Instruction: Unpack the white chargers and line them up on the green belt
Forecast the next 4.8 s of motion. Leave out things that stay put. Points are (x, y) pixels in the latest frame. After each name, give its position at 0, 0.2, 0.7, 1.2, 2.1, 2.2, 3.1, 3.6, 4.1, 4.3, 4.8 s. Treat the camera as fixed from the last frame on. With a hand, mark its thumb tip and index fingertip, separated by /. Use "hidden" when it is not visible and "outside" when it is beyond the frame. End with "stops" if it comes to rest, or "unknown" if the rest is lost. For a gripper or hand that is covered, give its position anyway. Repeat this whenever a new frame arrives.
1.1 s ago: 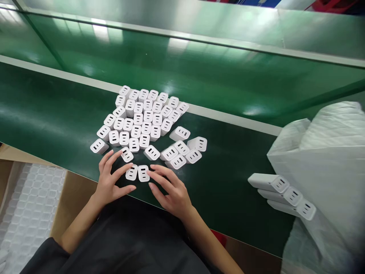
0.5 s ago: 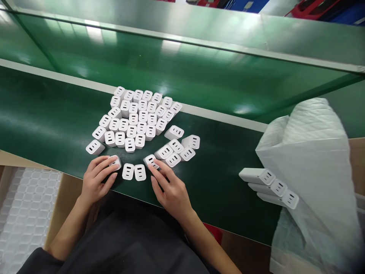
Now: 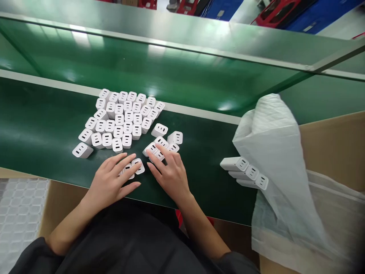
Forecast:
white charger: hidden hidden hidden (110, 165) (110, 165) (110, 165) (110, 165) (107, 166) (104, 167) stops
white charger: (138, 166) (137, 167) (140, 175) (137, 175) stops
white charger: (152, 150) (151, 158) (152, 172) (152, 172) (152, 172) (151, 172) (147, 171) stops
white charger: (159, 155) (159, 162) (159, 174) stops
white charger: (161, 143) (161, 143) (161, 143) (166, 143) (171, 176) stops
white charger: (173, 148) (173, 148) (172, 149) (175, 151) (183, 179) (184, 178) (217, 172) stops
left hand: (134, 179)/(138, 164) (136, 173)/(142, 163) (140, 186)/(148, 170) (171, 169)/(166, 141) (163, 188)/(166, 163) (167, 187)/(169, 163) (145, 184)/(152, 158) (131, 182)/(137, 158) (116, 187)/(110, 153) (115, 188)/(105, 152) (111, 182)/(106, 152)
right hand: (152, 162)/(148, 151) (157, 168)/(148, 163) (176, 160)/(172, 147) (179, 159)/(172, 150) (174, 186)/(177, 167) (174, 187)/(179, 165) (206, 177)/(221, 161) (158, 182)/(160, 172) (156, 182)/(160, 168) (153, 178)/(157, 161) (145, 178)/(147, 161)

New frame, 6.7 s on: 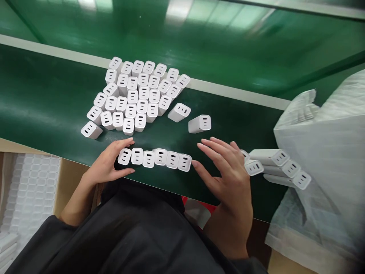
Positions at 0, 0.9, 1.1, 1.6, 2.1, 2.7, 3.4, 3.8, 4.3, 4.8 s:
white charger: (125, 156) (135, 157) (137, 157) hidden hidden (115, 149) stops
white charger: (137, 155) (217, 147) stops
white charger: (149, 159) (149, 159) (149, 159) (153, 158) (141, 156) (126, 153) stops
white charger: (161, 157) (161, 157) (161, 157) (165, 158) (138, 154) stops
white charger: (172, 160) (172, 160) (172, 160) (177, 164) (155, 159) (155, 159) (159, 158) (150, 160) stops
white charger: (184, 162) (184, 162) (184, 162) (184, 162) (184, 162) (184, 162) (164, 164) (161, 163) (164, 161) (164, 163)
white charger: (201, 123) (201, 123) (201, 123) (201, 123) (198, 120) (194, 147) (184, 167) stops
white charger: (180, 112) (180, 112) (180, 112) (180, 112) (180, 112) (184, 131) (183, 163) (180, 163) stops
left hand: (132, 168)/(133, 139) (139, 163)/(143, 139) (146, 167)/(151, 141) (162, 166)/(165, 147) (158, 145)/(174, 127) (199, 140)/(186, 128) (183, 170)/(188, 148) (163, 174)/(172, 153) (164, 171)/(175, 154) (156, 169)/(164, 150)
right hand: (194, 158)/(197, 145) (220, 151)/(224, 138) (217, 158)/(228, 140) (167, 167)/(172, 147) (201, 131)/(203, 112) (207, 154)/(214, 133) (184, 172)/(189, 153) (181, 171)/(182, 153) (178, 172)/(182, 153) (179, 173)/(189, 152)

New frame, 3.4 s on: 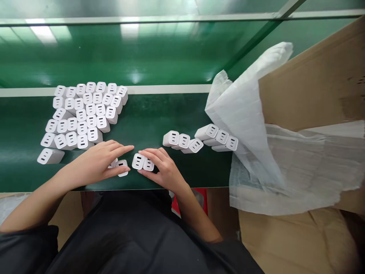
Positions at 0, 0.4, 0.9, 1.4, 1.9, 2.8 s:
white charger: (112, 164) (111, 168) (112, 168) (111, 167) (108, 159) (101, 140)
white charger: (122, 167) (122, 166) (123, 164) (122, 166) (116, 163) (102, 156)
white charger: (148, 164) (146, 165) (145, 166) (145, 165) (144, 164) (113, 181)
white charger: (138, 161) (135, 162) (134, 164) (133, 164) (133, 165) (103, 171)
left hand: (129, 168)/(134, 147) (122, 176)/(126, 156) (122, 174)/(129, 156) (115, 175)/(119, 155) (145, 172)/(141, 149) (78, 138)/(109, 146)
right hand: (140, 169)/(138, 151) (138, 168)/(133, 153) (136, 170)/(132, 154) (138, 171)/(134, 151) (144, 172)/(144, 148) (109, 188)/(89, 157)

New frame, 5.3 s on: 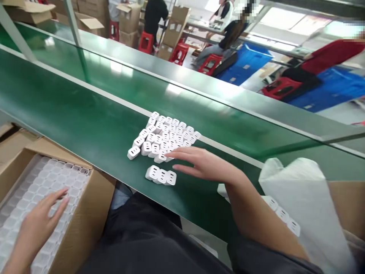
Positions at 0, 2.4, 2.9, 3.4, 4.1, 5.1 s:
white charger: hidden hidden hidden hidden (163, 162) (161, 176)
right hand: (175, 166)/(165, 158) outside (28, 230)/(20, 239) (154, 178)/(144, 175) (174, 179)/(171, 165) (185, 173)/(187, 165)

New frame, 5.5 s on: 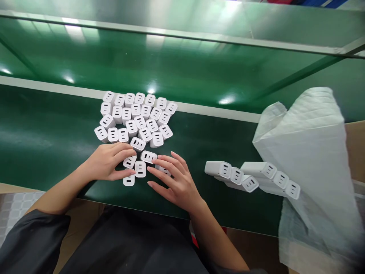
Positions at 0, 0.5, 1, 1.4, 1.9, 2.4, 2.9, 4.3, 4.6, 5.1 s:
white charger: (129, 179) (129, 179) (129, 179) (135, 164) (144, 165) (145, 167) hidden hidden hidden (125, 172)
white charger: (140, 169) (153, 168) (164, 167) (165, 169) (167, 171) (169, 172) (166, 184) (162, 182) (153, 177) hidden
white charger: (129, 161) (141, 164) (153, 166) (152, 173) (147, 182) (142, 178) (134, 182) hidden hidden hidden
white charger: (149, 157) (160, 156) (181, 159) (181, 159) (181, 159) (181, 159) (181, 159) (181, 159) (181, 159) (180, 167)
white charger: (164, 169) (174, 169) (184, 169) (193, 170) (193, 172) (193, 174) hidden (165, 163) (165, 176) (161, 174)
left hand: (134, 170)/(134, 156) (142, 179)/(148, 156) (144, 193)/(154, 158) (136, 172)/(150, 156) (143, 189)/(157, 161) (133, 175)/(158, 167) (125, 178)/(153, 172) (166, 192)/(166, 171) (156, 184)/(159, 165) (165, 182)/(166, 167)
right hand: (150, 178)/(150, 170) (156, 179)/(150, 171) (162, 181)/(154, 165) (154, 177)/(152, 168) (155, 187)/(161, 176) (195, 180)/(174, 169) (169, 183)/(158, 175) (176, 169)/(168, 158) (181, 176)/(163, 170) (173, 168)/(172, 154)

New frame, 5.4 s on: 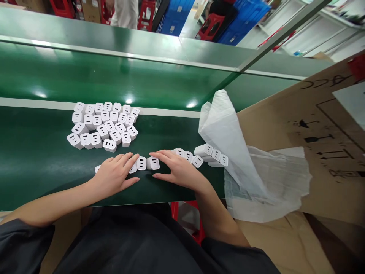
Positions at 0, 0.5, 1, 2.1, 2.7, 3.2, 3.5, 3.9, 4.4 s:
white charger: (98, 169) (98, 169) hidden (108, 163) (107, 163) (107, 163) hidden hidden hidden
white charger: hidden hidden (121, 171) (127, 163) (127, 163) (127, 163) (127, 163) (126, 164) (125, 171)
white charger: hidden hidden (111, 174) (117, 164) (117, 164) (117, 164) (117, 165) (118, 166) (115, 173)
white charger: (141, 163) (139, 168) (139, 168) (145, 163) (146, 163) (146, 163) (145, 163) (145, 163) (144, 171)
left hand: (138, 176)/(138, 156) (138, 178)/(139, 159) (115, 190)/(127, 160) (113, 172)/(125, 152) (107, 174)/(117, 150) (110, 176)/(119, 153) (121, 177)/(126, 154) (127, 173)/(130, 156) (125, 177)/(129, 163)
right hand: (154, 172)/(150, 155) (144, 175)/(137, 161) (140, 177)/(136, 158) (142, 172)/(137, 153) (142, 171)/(137, 153) (143, 172)/(137, 153) (143, 171)/(139, 154) (141, 170)/(138, 155) (138, 178)/(137, 164)

